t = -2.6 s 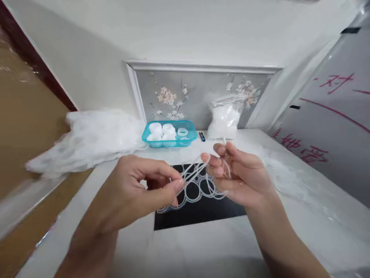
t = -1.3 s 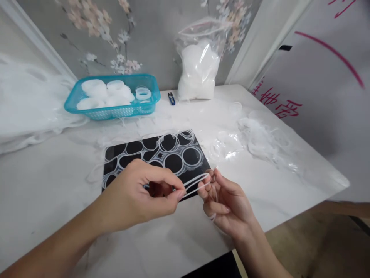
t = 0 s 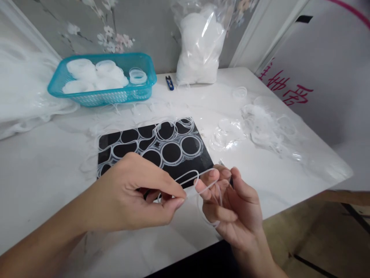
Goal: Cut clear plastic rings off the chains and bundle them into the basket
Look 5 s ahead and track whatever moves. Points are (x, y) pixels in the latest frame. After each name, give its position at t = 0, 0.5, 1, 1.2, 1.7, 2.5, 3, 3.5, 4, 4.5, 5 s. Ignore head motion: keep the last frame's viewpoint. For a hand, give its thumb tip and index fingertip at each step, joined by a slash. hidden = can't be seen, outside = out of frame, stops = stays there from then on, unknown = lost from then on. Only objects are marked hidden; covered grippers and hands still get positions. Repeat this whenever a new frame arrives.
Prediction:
white-handled craft knife: (223, 164) (223, 165) (224, 165) (224, 165) (229, 166) hidden hidden (195, 210) (177, 178) (175, 157) (173, 162)
clear plastic sheet of linked rings: (149, 145) (149, 145) (149, 145) (149, 145) (149, 145) (149, 145) (149, 145) (149, 145) (149, 145) (149, 151) (152, 152)
bunch of clear plastic rings: (200, 188) (201, 189) (203, 189) (203, 189) (199, 187) hidden hidden (167, 234) (166, 205) hidden hidden
left hand: (174, 193)/(180, 212) (172, 193)/(181, 208) (172, 193)/(179, 209) (174, 195)/(179, 210) (177, 202)/(178, 214) (142, 220)/(162, 221) (136, 210)/(150, 218) (77, 145)/(98, 134) (84, 156)/(118, 142) (115, 199)/(131, 211) (134, 204)/(148, 198)
right hand: (229, 171)/(227, 177) (230, 173)/(223, 179) (234, 174)/(231, 179) (233, 173)/(231, 178) (246, 182)/(241, 189) unknown

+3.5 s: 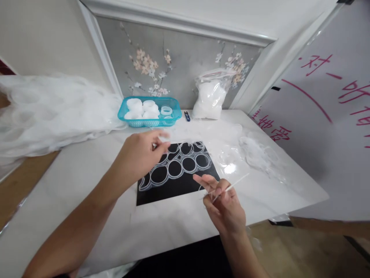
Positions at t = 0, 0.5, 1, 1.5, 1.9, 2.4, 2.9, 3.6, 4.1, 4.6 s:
white-handled craft knife: (216, 177) (203, 168) (195, 164) (193, 167) (194, 172) (191, 184) (201, 153) (196, 150) (195, 151) (199, 149)
bunch of clear plastic rings: (202, 189) (196, 183) hidden hidden hidden hidden hidden hidden hidden hidden
left hand: (166, 144)/(170, 141) (164, 150)/(183, 144) (157, 185)/(166, 194) (164, 194)/(172, 193) (164, 194)/(172, 192) (162, 200)/(167, 198) (163, 189)/(172, 189) (180, 155)/(179, 159) (173, 148)/(176, 148) (174, 151)/(170, 138)

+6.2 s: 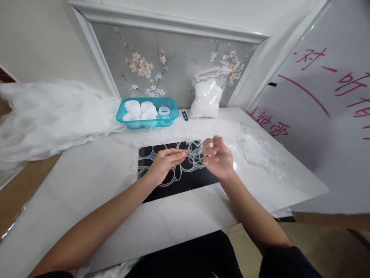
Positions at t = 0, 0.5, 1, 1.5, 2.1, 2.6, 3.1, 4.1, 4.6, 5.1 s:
white-handled craft knife: (209, 145) (202, 160) (200, 161) (206, 164) (242, 156) (220, 157) (216, 170) (217, 110) (207, 116) (203, 124)
clear plastic sheet of linked rings: (172, 165) (171, 160) (171, 161) (172, 161) (171, 159) (171, 160) (172, 160) (166, 169) stops
bunch of clear plastic rings: (198, 155) hidden hidden hidden hidden hidden hidden (198, 145) (178, 150) (172, 157)
left hand: (187, 155)/(187, 152) (183, 181)/(187, 179) (184, 181)/(188, 180) (186, 183)/(188, 183) (192, 179)/(189, 180) (204, 184)/(200, 174) (203, 185)/(201, 173) (134, 146)/(148, 157) (132, 140)/(140, 155) (156, 147)/(162, 132)
right hand: (213, 139)/(209, 143) (189, 165)/(190, 169) (189, 166)/(189, 169) (196, 156)/(192, 156) (215, 152)/(213, 155) (203, 161)/(202, 164) (204, 168)/(198, 167) (196, 116)/(192, 119) (178, 126)/(174, 131) (176, 132)/(170, 136)

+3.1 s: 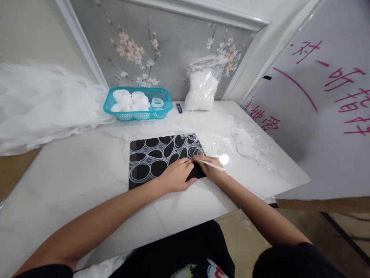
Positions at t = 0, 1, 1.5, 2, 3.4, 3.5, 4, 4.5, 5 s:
white-handled craft knife: (209, 164) hidden hidden hidden hidden (154, 111) (207, 118) (233, 106) hidden
bunch of clear plastic rings: hidden (191, 139) (169, 144) (162, 152) (162, 159) (158, 153) (196, 143) (218, 145) (254, 149)
left hand: (196, 179)/(194, 167) (118, 140)/(133, 152) (115, 132)/(125, 150) (145, 140)/(150, 124) (137, 137)/(142, 138) (131, 134)/(135, 138) (119, 110)/(120, 117) (166, 108)/(169, 114) (226, 114)/(224, 112)
right hand: (197, 162)/(191, 161) (189, 106)/(185, 110) (170, 118)/(165, 123) (166, 124)/(161, 129) (165, 131)/(163, 136) (163, 124)/(163, 129) (194, 132)/(194, 137) (221, 134)/(219, 140) (283, 135)/(281, 142)

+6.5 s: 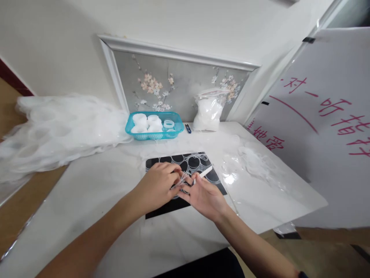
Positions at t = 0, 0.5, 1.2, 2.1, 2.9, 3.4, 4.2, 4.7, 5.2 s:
white-handled craft knife: (203, 173) (189, 163) hidden (180, 162) stops
bunch of clear plastic rings: (183, 181) (166, 165) (144, 158) (169, 162) (180, 157) (190, 154) (186, 154) (187, 157) (187, 160)
left hand: (182, 184)/(180, 188) (162, 166)/(163, 168) (145, 150)/(147, 141) (173, 157)/(168, 146) (185, 167)/(175, 144) (174, 169)/(174, 149) (187, 188)/(180, 141) (182, 197)/(178, 146) (182, 196)/(179, 149)
right hand: (196, 175)/(194, 179) (186, 164)/(183, 169) unknown

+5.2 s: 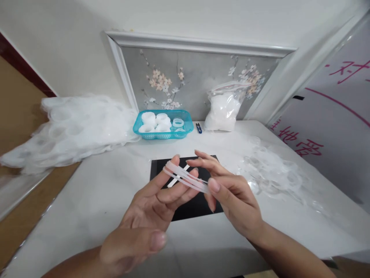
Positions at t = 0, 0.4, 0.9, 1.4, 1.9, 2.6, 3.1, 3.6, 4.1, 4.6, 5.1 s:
bunch of clear plastic rings: (187, 178) (189, 179) (181, 176) (181, 176) (181, 176) (181, 176) (183, 170) (185, 175) stops
small bunch of clear plastic rings: hidden hidden hidden hidden hidden hidden hidden (216, 167) (220, 181) stops
left hand: (172, 237)/(177, 163) (176, 230)/(178, 163) (184, 179)/(179, 161) (183, 178)/(178, 159) (183, 177)/(178, 159) (183, 178)/(178, 159) (187, 176)/(183, 155) (189, 179)/(189, 161) (190, 179)/(189, 160) (191, 179)/(187, 158) (193, 185)/(190, 161)
right hand: (209, 181)/(206, 218) (210, 179)/(209, 219) (194, 180)/(199, 215) (192, 180)/(194, 211) (192, 179)/(194, 211) (192, 179)/(194, 210) (193, 173)/(189, 182) (228, 150)/(221, 157) (191, 198)/(196, 176) (191, 189)/(193, 192) (195, 189)/(196, 191)

